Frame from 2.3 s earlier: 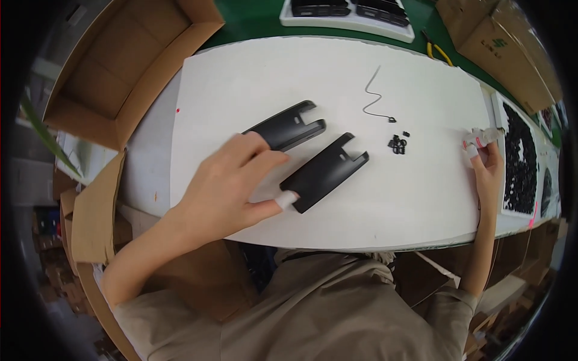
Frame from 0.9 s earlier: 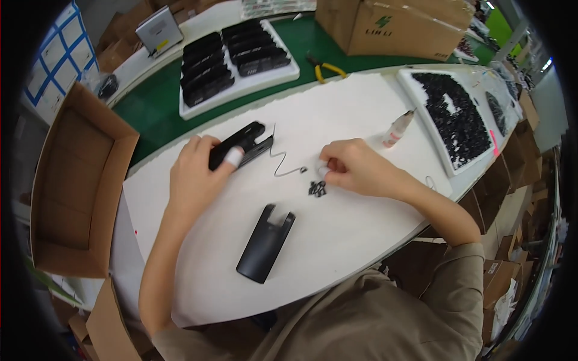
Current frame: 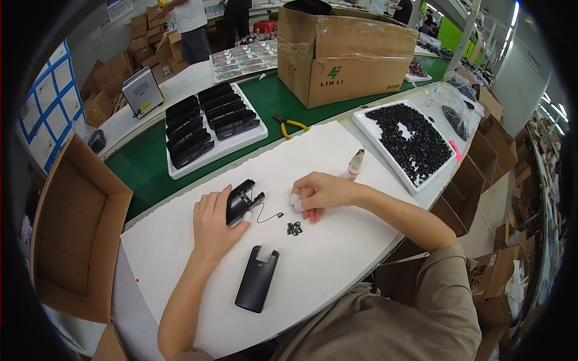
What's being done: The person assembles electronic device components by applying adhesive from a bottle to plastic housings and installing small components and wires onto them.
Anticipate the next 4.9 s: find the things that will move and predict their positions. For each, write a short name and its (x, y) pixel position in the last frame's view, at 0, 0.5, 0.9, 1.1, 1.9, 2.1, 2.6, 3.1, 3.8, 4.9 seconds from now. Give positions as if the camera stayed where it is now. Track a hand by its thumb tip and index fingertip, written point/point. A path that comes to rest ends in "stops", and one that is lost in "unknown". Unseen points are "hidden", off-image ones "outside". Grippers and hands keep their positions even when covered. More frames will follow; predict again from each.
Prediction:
black plastic housing shell: (241, 200) (241, 200) (241, 200) (241, 200) (242, 200) (242, 202) (249, 203) (253, 200) (253, 200) (242, 208)
right hand: (303, 206)/(302, 205) (319, 204)/(318, 202) (321, 205)/(314, 201) (312, 215)/(304, 211) (317, 212)/(313, 205) (318, 211)/(316, 205) (320, 209)/(318, 202) (277, 207)/(274, 199) (276, 209)/(267, 201) (376, 303)/(373, 289)

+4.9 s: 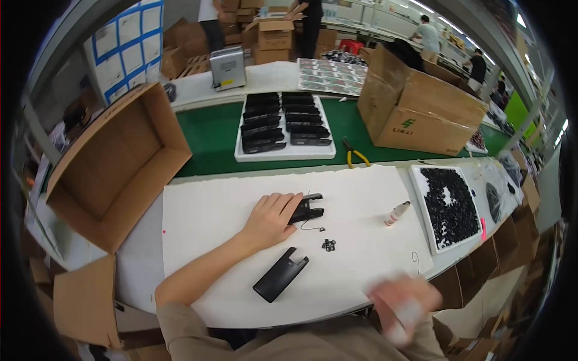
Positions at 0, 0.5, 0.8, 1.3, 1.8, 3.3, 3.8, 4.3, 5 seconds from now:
black plastic housing shell: (301, 209) (310, 208) (311, 208) (313, 208) (310, 209) (303, 190) (295, 183) (301, 187) (304, 190)
left hand: (298, 224)/(307, 194) (300, 222)/(309, 194) (300, 222)/(310, 194) (300, 223)/(311, 194) (299, 225)/(309, 195) (293, 197)/(312, 194) (280, 198)/(295, 170) (284, 202)/(303, 175) (285, 203)/(308, 181)
right hand: (384, 328)/(390, 314) outside outside outside outside (343, 217)/(338, 201) (326, 208)/(319, 199) (337, 210)/(336, 211) (332, 214)/(331, 206)

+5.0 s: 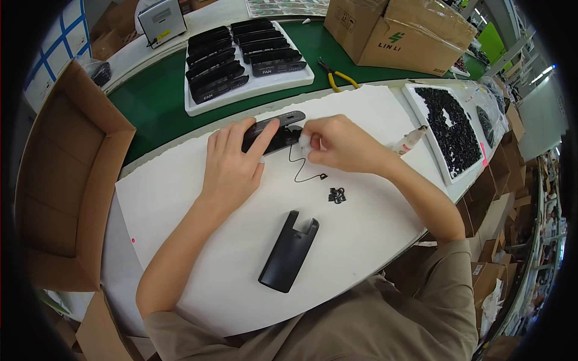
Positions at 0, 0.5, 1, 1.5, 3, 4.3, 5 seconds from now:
black plastic housing shell: (272, 134) (271, 135) (268, 136) (267, 137) (270, 139) (271, 139) (311, 124)
small glue bottle: (409, 141) (409, 141) (409, 141) (401, 143) (326, 120) (337, 114) (405, 127)
left hand: (252, 159)/(274, 121) (251, 160)/(272, 121) (250, 160)/(270, 120) (253, 162)/(269, 119) (244, 167)/(267, 130) (245, 164)/(265, 129) (267, 175)/(277, 126)
right hand: (315, 156)/(311, 146) (305, 147)/(293, 133) (416, 157)/(447, 148) (387, 154)/(397, 124) (320, 107)/(323, 122) (339, 97)/(331, 110) (402, 134)/(396, 118)

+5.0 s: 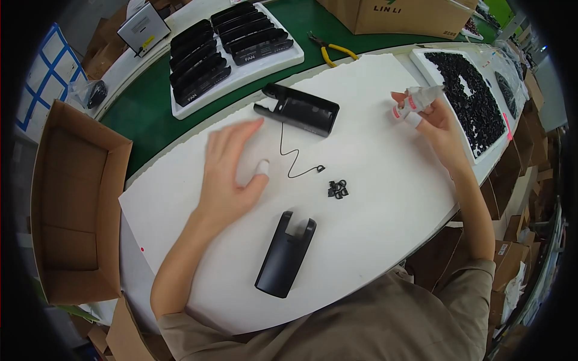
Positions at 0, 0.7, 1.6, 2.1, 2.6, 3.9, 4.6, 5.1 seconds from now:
black plastic housing shell: (301, 110) (294, 118) (291, 119) (288, 120) (293, 119) (294, 123) (299, 131) (300, 132)
small glue bottle: (415, 102) (404, 106) (404, 106) (404, 106) (404, 106) (355, 101) (349, 123) (337, 132)
small black plastic button: (321, 168) (321, 168) (341, 158) hidden hidden hidden hidden hidden
left hand: (260, 173)/(262, 119) (261, 151)/(258, 143) (257, 159)/(259, 150) (256, 161)/(261, 154) (260, 164)/(264, 161) (258, 165)/(266, 160) (266, 167)/(270, 169) (267, 170)/(274, 174)
right hand: (413, 110)/(405, 91) (393, 164)/(393, 148) (351, 150)/(349, 151) (315, 148)/(313, 134) (299, 158)/(293, 146) (370, 87)/(354, 101) (347, 109)/(351, 117) (321, 132)/(339, 128)

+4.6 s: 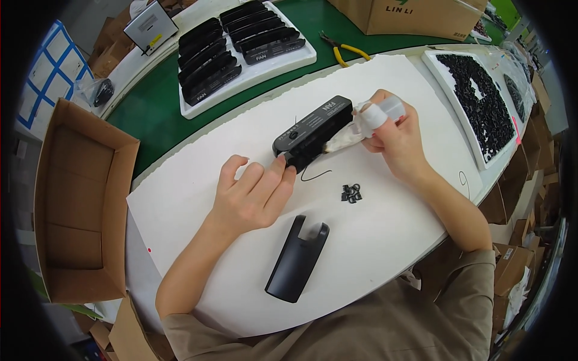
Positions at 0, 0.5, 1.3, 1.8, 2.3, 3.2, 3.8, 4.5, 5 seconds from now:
black plastic housing shell: (312, 132) (313, 134) (315, 134) (314, 133) (314, 133) (300, 124) stops
black plastic housing shell: (296, 260) (296, 260) (296, 260) (296, 260) (296, 260) (296, 260) (301, 229) (293, 248) (293, 248)
small glue bottle: (363, 125) (352, 134) (351, 137) (350, 136) (354, 133) (427, 111) stops
pile of small black buttons: (351, 193) (351, 193) (351, 193) (351, 193) (351, 193) (351, 193) (351, 193) (352, 196) (362, 161)
right hand: (362, 111)/(364, 119) (335, 134)/(353, 129) (333, 137)/(352, 129) (333, 136)/(352, 131) (336, 131)/(355, 127) (422, 130)/(418, 101) (422, 130)/(421, 99) (365, 209)/(358, 190) (367, 169)/(360, 156)

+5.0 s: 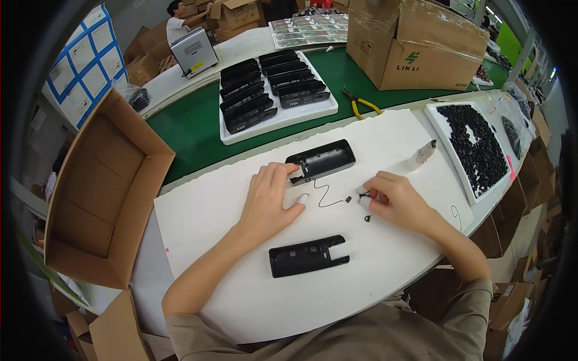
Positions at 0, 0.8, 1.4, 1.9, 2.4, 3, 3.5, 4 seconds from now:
black plastic housing shell: (322, 161) (321, 160) (327, 166) (327, 168) (315, 158) (300, 160) (261, 163) (270, 162)
left hand: (297, 200)/(295, 170) (291, 191)/(289, 178) (292, 198)/(297, 193) (293, 195)/(294, 195) (282, 190)/(284, 182) (295, 183)/(299, 156) (286, 193)/(260, 184) (256, 188)/(256, 178)
right hand: (372, 203)/(367, 192) (374, 195)/(372, 184) (369, 192)/(365, 180) unknown

